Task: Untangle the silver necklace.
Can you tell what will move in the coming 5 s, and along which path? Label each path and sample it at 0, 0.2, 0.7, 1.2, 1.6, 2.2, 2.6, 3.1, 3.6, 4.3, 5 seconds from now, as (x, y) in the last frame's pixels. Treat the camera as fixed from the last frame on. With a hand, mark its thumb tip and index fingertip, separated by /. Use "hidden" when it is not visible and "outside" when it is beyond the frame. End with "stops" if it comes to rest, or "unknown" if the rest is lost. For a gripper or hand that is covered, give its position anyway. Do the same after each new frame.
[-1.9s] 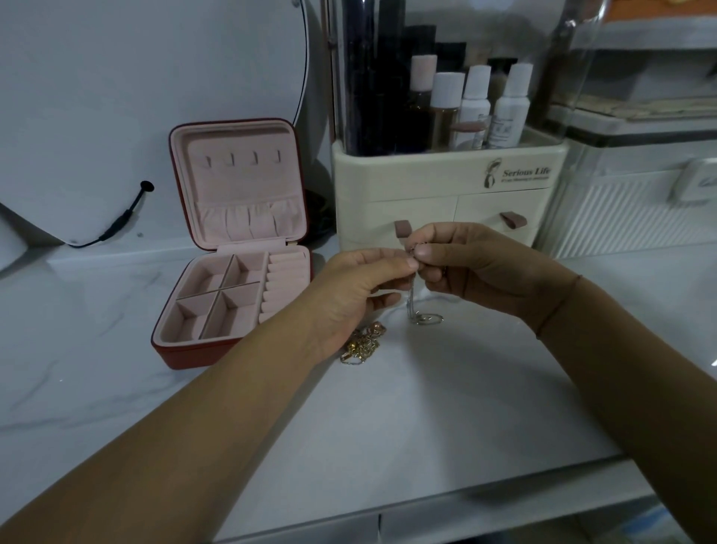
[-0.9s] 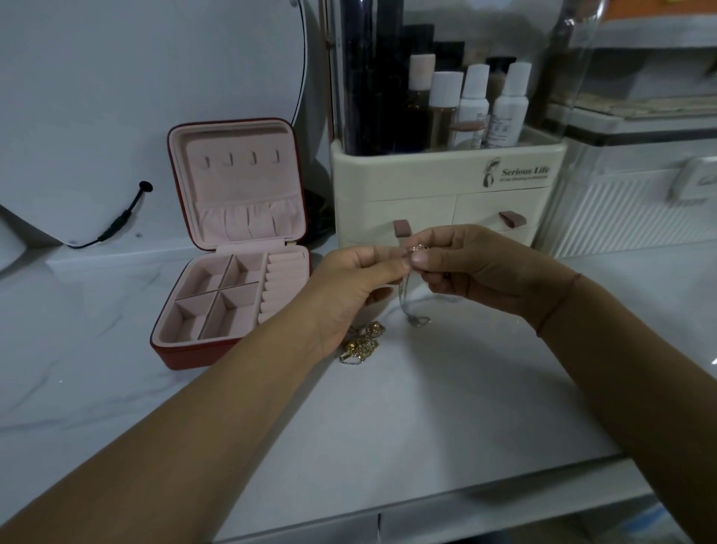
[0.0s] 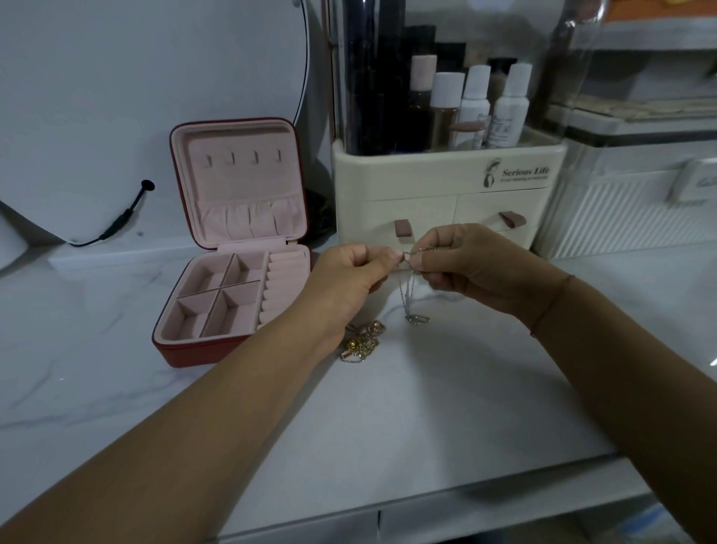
silver necklace: (408, 286) (410, 286) (406, 282) (410, 282) (406, 277) (413, 260) (410, 238) (420, 248) (402, 244) (429, 267) (409, 286)
left hand: (401, 249)/(405, 258) (406, 252)/(412, 268) (395, 266)/(410, 268) (403, 254)/(411, 264) (397, 247)/(405, 249) (392, 255)/(395, 239) (366, 236)/(360, 225) (371, 225)/(365, 223) (380, 237)/(384, 226) (398, 282)/(408, 265) (411, 263)/(416, 261)
right hand: (408, 264)/(412, 264) (417, 263)/(416, 265) (406, 265)/(416, 263) (421, 274)/(420, 268) (424, 252)/(424, 250) (426, 236)/(443, 238) (438, 223)/(448, 221) (442, 228)/(459, 234) (453, 220)/(478, 224) (450, 230)/(461, 228) (426, 255)/(412, 253)

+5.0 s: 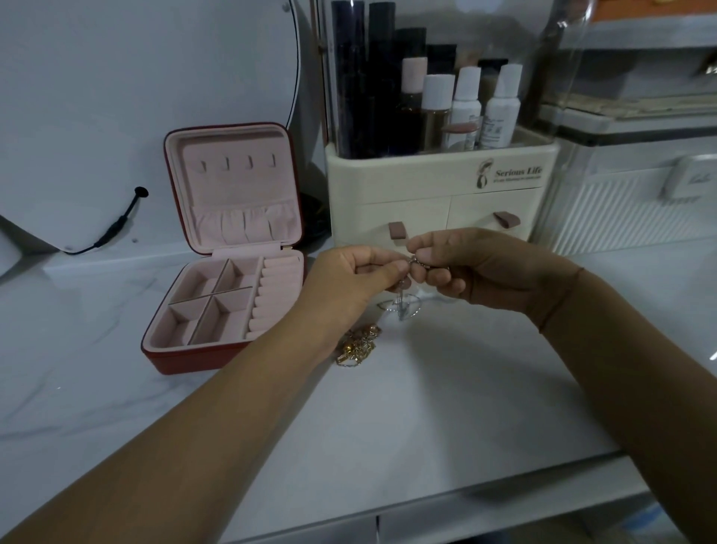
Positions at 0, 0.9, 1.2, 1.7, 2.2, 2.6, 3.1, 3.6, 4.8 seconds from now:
left hand: (405, 266)/(410, 264) (405, 260)/(415, 271) (399, 261)/(407, 262) (411, 259)/(413, 257) (407, 259)/(411, 270) (406, 258)/(411, 256) (403, 259)/(405, 272) (389, 253)/(398, 267) (413, 259)/(410, 247)
right hand: (420, 257)/(406, 255) (410, 255)/(395, 255) (415, 243)/(400, 245) (416, 237)/(421, 248) (416, 236)/(423, 244) (417, 235)/(421, 245) (413, 242)/(405, 256) (420, 226)/(422, 241) (410, 239)/(410, 246)

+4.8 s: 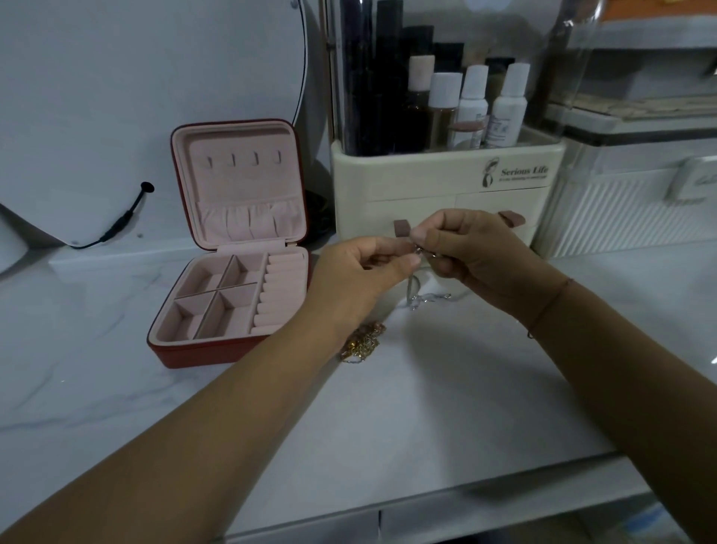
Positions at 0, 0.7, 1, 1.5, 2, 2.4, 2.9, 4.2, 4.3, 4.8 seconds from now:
left hand: (418, 256)/(415, 244) (405, 264)/(404, 249) (411, 261)/(413, 259) (405, 259)/(415, 265) (409, 264)/(415, 272) (410, 268)/(413, 270) (403, 259)/(410, 273) (407, 260)/(413, 268) (408, 262)/(414, 266) (393, 243)/(399, 254)
right hand: (415, 236)/(416, 243) (413, 241)/(419, 248) (416, 237)/(422, 246) (413, 252)/(397, 258) (409, 254)/(403, 249) (410, 257)/(398, 255) (413, 271)/(404, 266) (420, 253)/(413, 249) (418, 250)/(416, 250) (412, 260)/(403, 255)

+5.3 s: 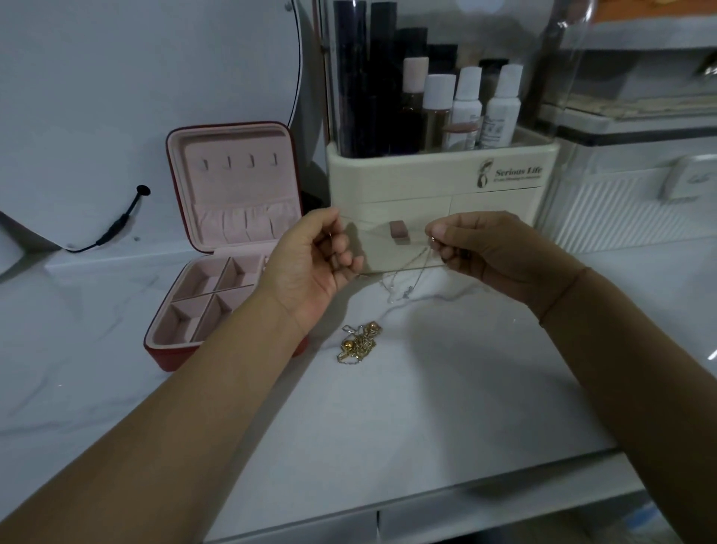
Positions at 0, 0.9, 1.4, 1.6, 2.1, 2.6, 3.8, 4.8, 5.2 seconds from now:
silver necklace: (410, 256) (423, 265) (409, 282) (403, 283) (400, 281) (396, 285) (412, 264) (434, 245) (414, 277)
left hand: (341, 210)/(342, 225) (406, 258)/(409, 255) (406, 254)/(408, 252) (396, 256)/(402, 266) (398, 255)/(403, 263) (399, 254)/(395, 261) (388, 241)/(394, 252) (400, 254)/(405, 254) (410, 263)/(412, 248)
right hand: (432, 231)/(424, 235) (427, 217)/(426, 222) (409, 244)/(409, 246) (404, 257)/(394, 253) (405, 251)/(405, 248) (399, 254)/(400, 250) (426, 244)/(439, 236) (444, 229)/(450, 221) (410, 264)/(417, 258)

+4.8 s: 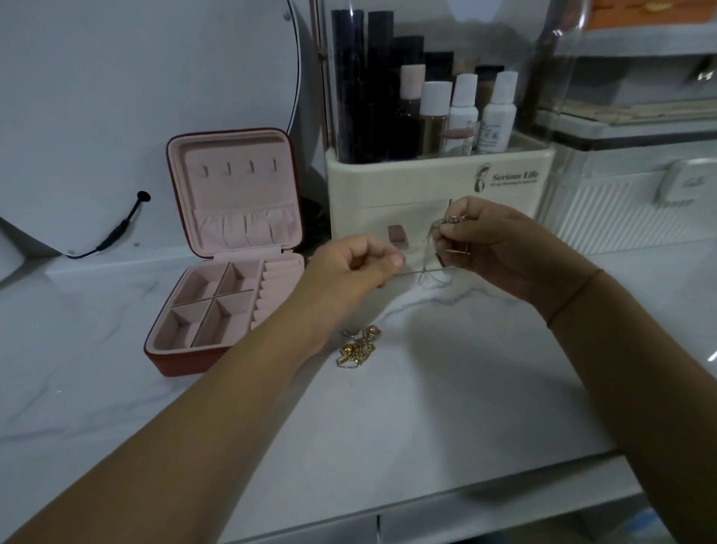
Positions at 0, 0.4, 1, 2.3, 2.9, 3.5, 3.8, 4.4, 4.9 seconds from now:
silver necklace: (431, 249) (413, 281) (408, 281) (404, 280) (396, 285) (395, 287) (394, 287) (398, 288) (393, 283)
left hand: (398, 259)/(403, 258) (408, 267)/(410, 253) (401, 264)/(405, 268) (406, 258)/(401, 258) (391, 255)/(391, 253) (389, 252)/(393, 256) (392, 256)/(393, 260) (397, 256)/(403, 274) (389, 252)/(392, 264)
right hand: (442, 234)/(447, 225) (408, 268)/(415, 262) (409, 253)/(396, 257) (412, 246)/(410, 237) (397, 262)/(395, 271) (394, 260)/(397, 271) (396, 267)/(397, 275) (398, 263)/(401, 273) (392, 250)/(394, 274)

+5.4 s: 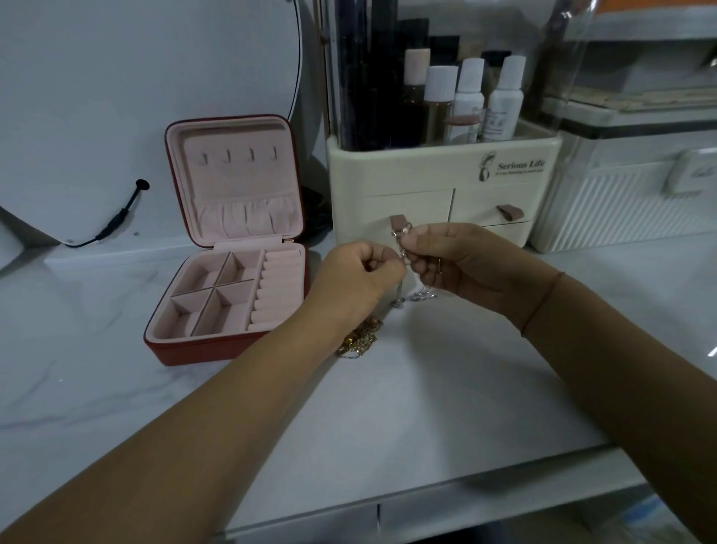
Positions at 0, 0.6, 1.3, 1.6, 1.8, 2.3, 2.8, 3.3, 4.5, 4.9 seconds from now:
silver necklace: (406, 266) (410, 260) (409, 267) (404, 272) (402, 271) (400, 274) (404, 244) (417, 220) (406, 260) (403, 276)
left hand: (400, 259)/(402, 269) (412, 249)/(413, 244) (400, 242)/(408, 258) (401, 246)/(405, 250) (398, 248)/(403, 249) (393, 247)/(397, 255) (357, 231)/(366, 234) (316, 197)/(314, 215) (407, 253)/(412, 253) (402, 252)/(407, 248)
right hand: (400, 243)/(402, 252) (406, 234)/(411, 243) (401, 236)/(396, 245) (399, 233)/(398, 252) (400, 244)/(391, 259) (400, 246)/(404, 256) (418, 226)/(399, 231) (432, 209)/(423, 216) (409, 220)/(406, 230) (403, 219)/(397, 251)

